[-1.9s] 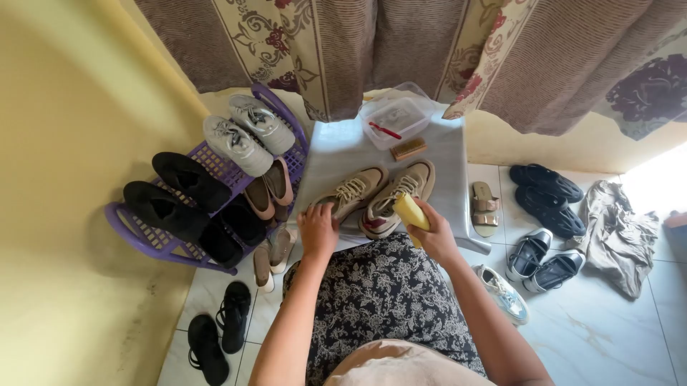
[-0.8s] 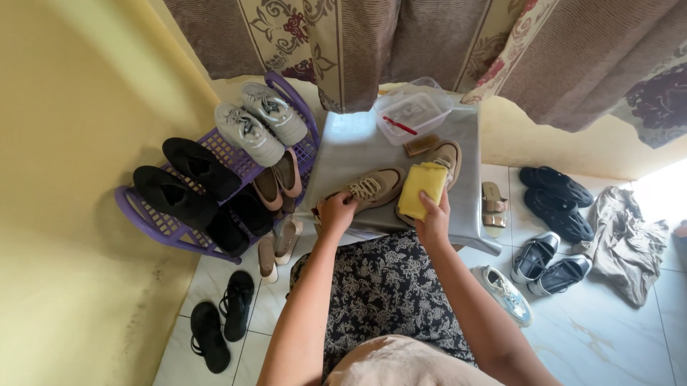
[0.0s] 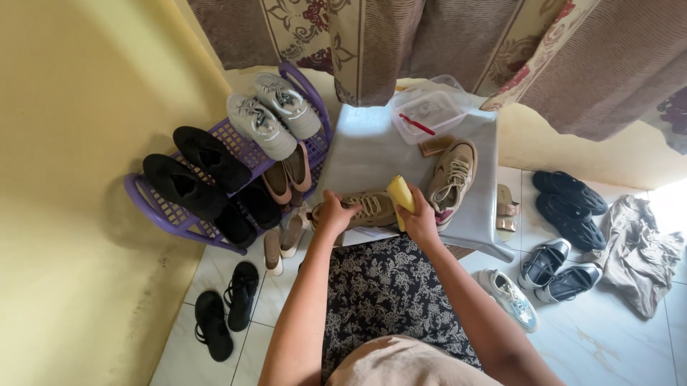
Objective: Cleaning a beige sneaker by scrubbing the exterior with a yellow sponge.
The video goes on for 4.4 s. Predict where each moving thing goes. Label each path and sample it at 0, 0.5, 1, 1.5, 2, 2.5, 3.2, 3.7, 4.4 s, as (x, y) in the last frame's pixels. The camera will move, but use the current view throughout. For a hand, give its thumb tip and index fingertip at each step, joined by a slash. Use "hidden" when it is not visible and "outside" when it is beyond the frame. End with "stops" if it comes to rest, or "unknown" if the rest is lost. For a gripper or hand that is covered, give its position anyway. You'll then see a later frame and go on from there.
yellow sponge: (401, 197) (398, 164) (376, 195) (372, 195) (360, 187) (378, 202) (392, 207) (380, 205) (393, 195)
right hand: (395, 206)/(402, 182) (398, 177)/(402, 152) (393, 206)/(377, 187) (387, 206)/(376, 187) (373, 197)/(358, 184) (396, 214)/(381, 196) (395, 218)/(391, 194) (391, 225)/(382, 196) (393, 210)/(393, 182)

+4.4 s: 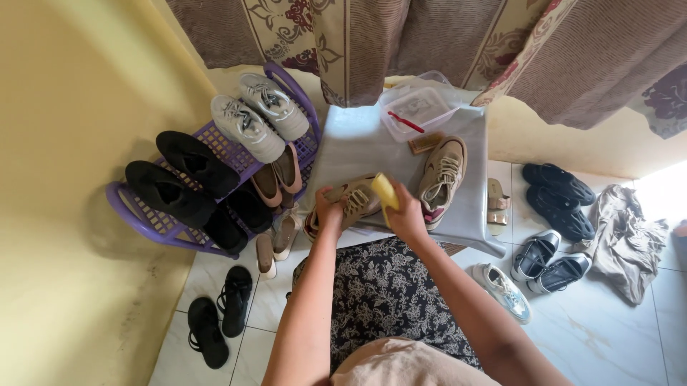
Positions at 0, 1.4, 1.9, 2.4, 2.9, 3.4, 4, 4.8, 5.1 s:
yellow sponge: (385, 194) (378, 205) (371, 199) (375, 192) (370, 182) (349, 192) (343, 191) (370, 196) (372, 201)
right hand: (386, 209)/(384, 181) (381, 219)/(376, 192) (384, 212)/(371, 186) (387, 207)/(375, 182) (386, 196)/(373, 174) (359, 192)/(348, 188) (353, 208)/(339, 189) (385, 220)/(364, 195) (388, 218)/(369, 196)

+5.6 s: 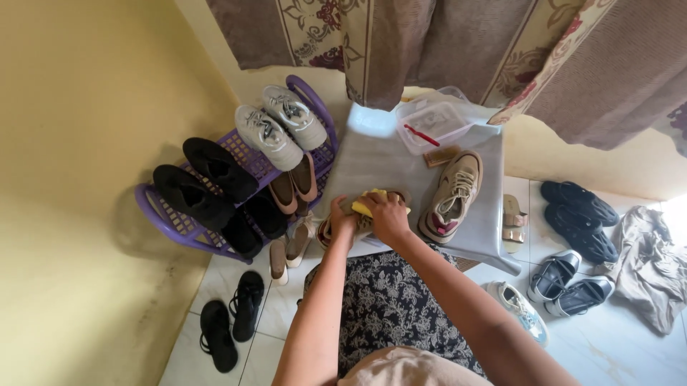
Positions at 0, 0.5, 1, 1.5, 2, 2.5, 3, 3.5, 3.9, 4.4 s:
yellow sponge: (367, 203) (362, 197) (373, 208) (377, 200) (405, 180) (366, 216) (377, 198) (354, 230) (352, 233) (372, 201)
beige lace-up sneaker: (361, 217) (361, 216) (359, 215) (366, 214) (370, 210) (359, 200) (363, 208) (352, 199) (345, 197) (361, 197)
left hand: (363, 209)/(347, 196) (362, 206)/(345, 194) (360, 210)/(342, 196) (363, 206)/(345, 203) (361, 233)/(351, 210) (343, 210)/(336, 196) (349, 219)/(347, 201) (330, 213)/(328, 205) (330, 214)/(324, 204) (353, 215)/(345, 200)
right hand: (383, 218)/(361, 200) (375, 212)/(355, 197) (391, 227)/(368, 203) (392, 210)/(372, 195) (411, 196)/(406, 165) (376, 229)/(359, 202) (388, 220)/(373, 191) (375, 241)/(347, 223) (375, 245)/(344, 227) (385, 216)/(369, 190)

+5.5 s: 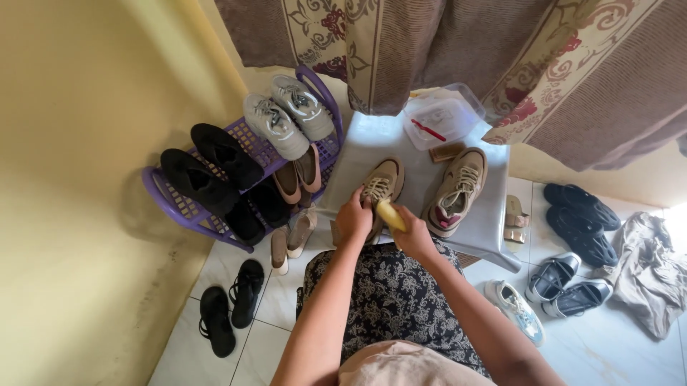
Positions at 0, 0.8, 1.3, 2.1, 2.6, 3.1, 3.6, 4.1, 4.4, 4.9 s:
yellow sponge: (391, 216) (404, 207) (395, 230) (405, 220) stops
left hand: (371, 197)/(364, 189) (370, 198)/(364, 190) (368, 201)/(362, 190) (375, 202)/(383, 196) (373, 203)/(381, 189) (370, 194)/(379, 188) (364, 191)/(372, 179) (379, 195)/(375, 193) (369, 197)/(370, 191) (365, 188)/(368, 173)
right hand: (393, 233)/(386, 205) (401, 221)/(406, 192) (397, 242)/(395, 212) (413, 227)/(408, 216) stops

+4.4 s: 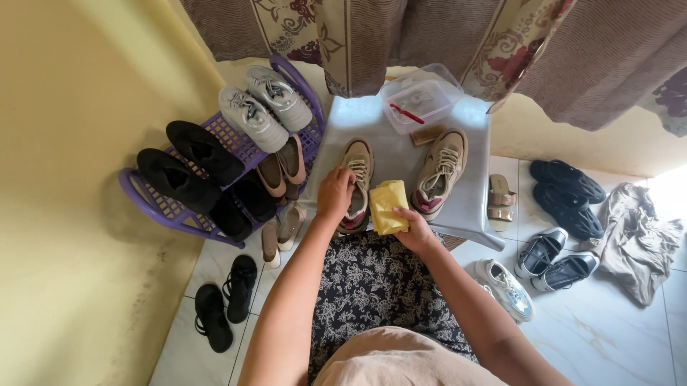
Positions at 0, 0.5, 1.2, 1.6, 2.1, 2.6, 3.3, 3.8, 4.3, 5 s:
left hand: (351, 186)/(351, 179) (348, 177)/(349, 161) (351, 196)/(354, 171) (348, 190)/(354, 166) (344, 190)/(352, 168) (342, 190)/(347, 180) (358, 184)/(359, 183) (360, 187)/(353, 185) (351, 177)/(346, 176) (347, 180)/(341, 177)

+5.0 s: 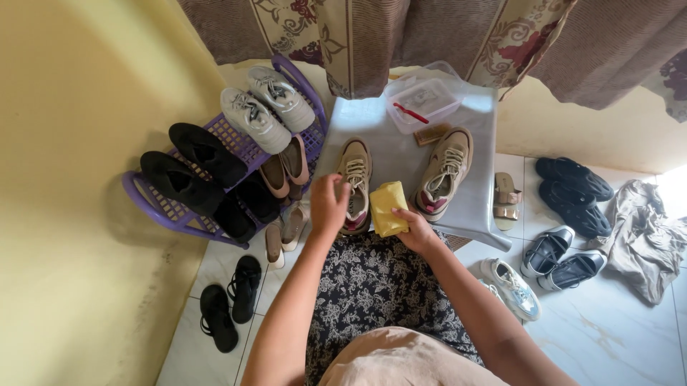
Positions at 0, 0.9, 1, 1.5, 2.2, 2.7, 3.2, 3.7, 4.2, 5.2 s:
yellow sponge: (389, 208) (396, 210) (395, 210) (395, 207) (400, 206) (383, 198) (373, 218) (375, 214) (393, 195) (381, 198)
beige lace-up sneaker: (354, 186) (357, 177) (359, 175) (355, 175) (372, 179) (374, 182) (368, 182) stops
left hand: (346, 180)/(340, 177) (336, 193)/(336, 160) (343, 190)/(344, 161) (352, 191)/(340, 169) (366, 189)/(360, 169) (365, 195)/(367, 174) (361, 190)/(354, 173) (356, 185)/(349, 169) (359, 188)/(352, 172) (359, 189)/(354, 172)
right hand: (395, 211)/(394, 202) (401, 216)/(404, 199) (399, 215)/(401, 197) (402, 207)/(399, 196) (425, 194)/(403, 195) (386, 210)/(383, 186) (381, 224)/(366, 209) (382, 220)/(371, 206) (396, 208)/(393, 184) (387, 213)/(381, 188)

